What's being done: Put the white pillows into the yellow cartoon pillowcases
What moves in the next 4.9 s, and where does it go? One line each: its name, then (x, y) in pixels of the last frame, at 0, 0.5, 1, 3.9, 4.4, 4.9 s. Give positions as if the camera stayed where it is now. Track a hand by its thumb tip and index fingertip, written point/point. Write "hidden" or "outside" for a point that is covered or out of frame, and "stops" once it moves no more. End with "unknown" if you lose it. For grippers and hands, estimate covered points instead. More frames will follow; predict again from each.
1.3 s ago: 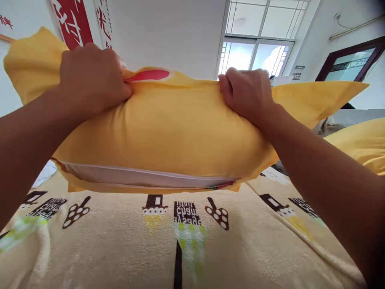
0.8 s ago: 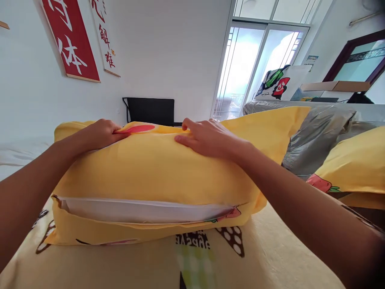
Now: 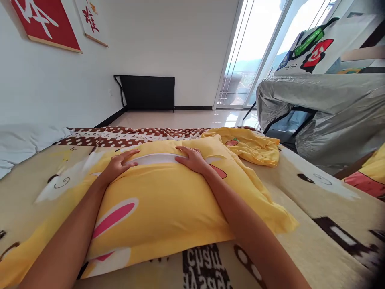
pillow in yellow cartoon pillowcase: (161, 199) (160, 206) (148, 229) outside (253, 270) (234, 209)
left hand: (137, 160)/(139, 152) (119, 175)/(121, 177) (89, 281)/(88, 279) unknown
right hand: (177, 158)/(177, 148) (201, 176)/(192, 176) (259, 200)/(261, 187) outside unknown

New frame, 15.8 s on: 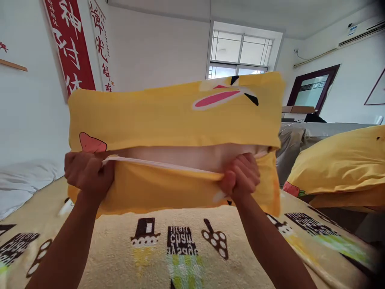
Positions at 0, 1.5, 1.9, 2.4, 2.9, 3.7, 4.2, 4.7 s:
pillow in yellow cartoon pillowcase: (173, 147) (163, 179) (167, 178) (146, 192) (134, 193) (135, 201) (148, 197) (156, 192)
left hand: (105, 158)/(102, 176) (129, 207)/(131, 202) (125, 197)/(132, 195) (125, 208)/(131, 209) (110, 222)/(109, 223) (99, 226)/(96, 240) (116, 215)/(113, 221) (116, 203)/(125, 201)
right hand: (229, 175)/(230, 184) (220, 192)/(217, 191) (212, 206)/(211, 194) (221, 187)/(212, 180) (213, 181)/(205, 169) (221, 183)/(219, 185) (227, 187)/(220, 188) (229, 188)/(227, 187)

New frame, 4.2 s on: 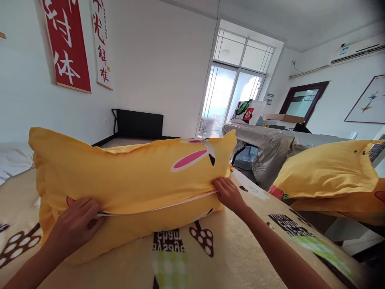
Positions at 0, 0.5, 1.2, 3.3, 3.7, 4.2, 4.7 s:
pillow in yellow cartoon pillowcase: (138, 191) (148, 187) (151, 195) (147, 142) (151, 180) (156, 187) (145, 231)
left hand: (102, 209)/(99, 215) (103, 195)/(113, 194) unknown
right hand: (220, 186)/(213, 187) (222, 187)/(220, 186) (210, 189)/(211, 192) (222, 154)/(225, 164) (200, 201)/(200, 199) (212, 174)/(211, 172) (206, 195)/(204, 194)

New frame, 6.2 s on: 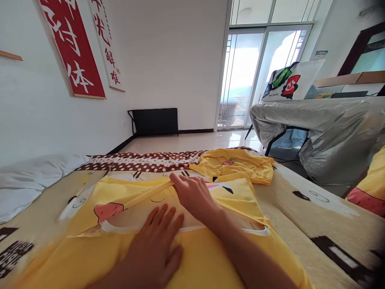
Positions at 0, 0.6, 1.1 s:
pillow in yellow cartoon pillowcase: (174, 237) (179, 248) (187, 239)
right hand: (180, 185)/(173, 185) (173, 202)/(170, 197) (259, 198)/(246, 195)

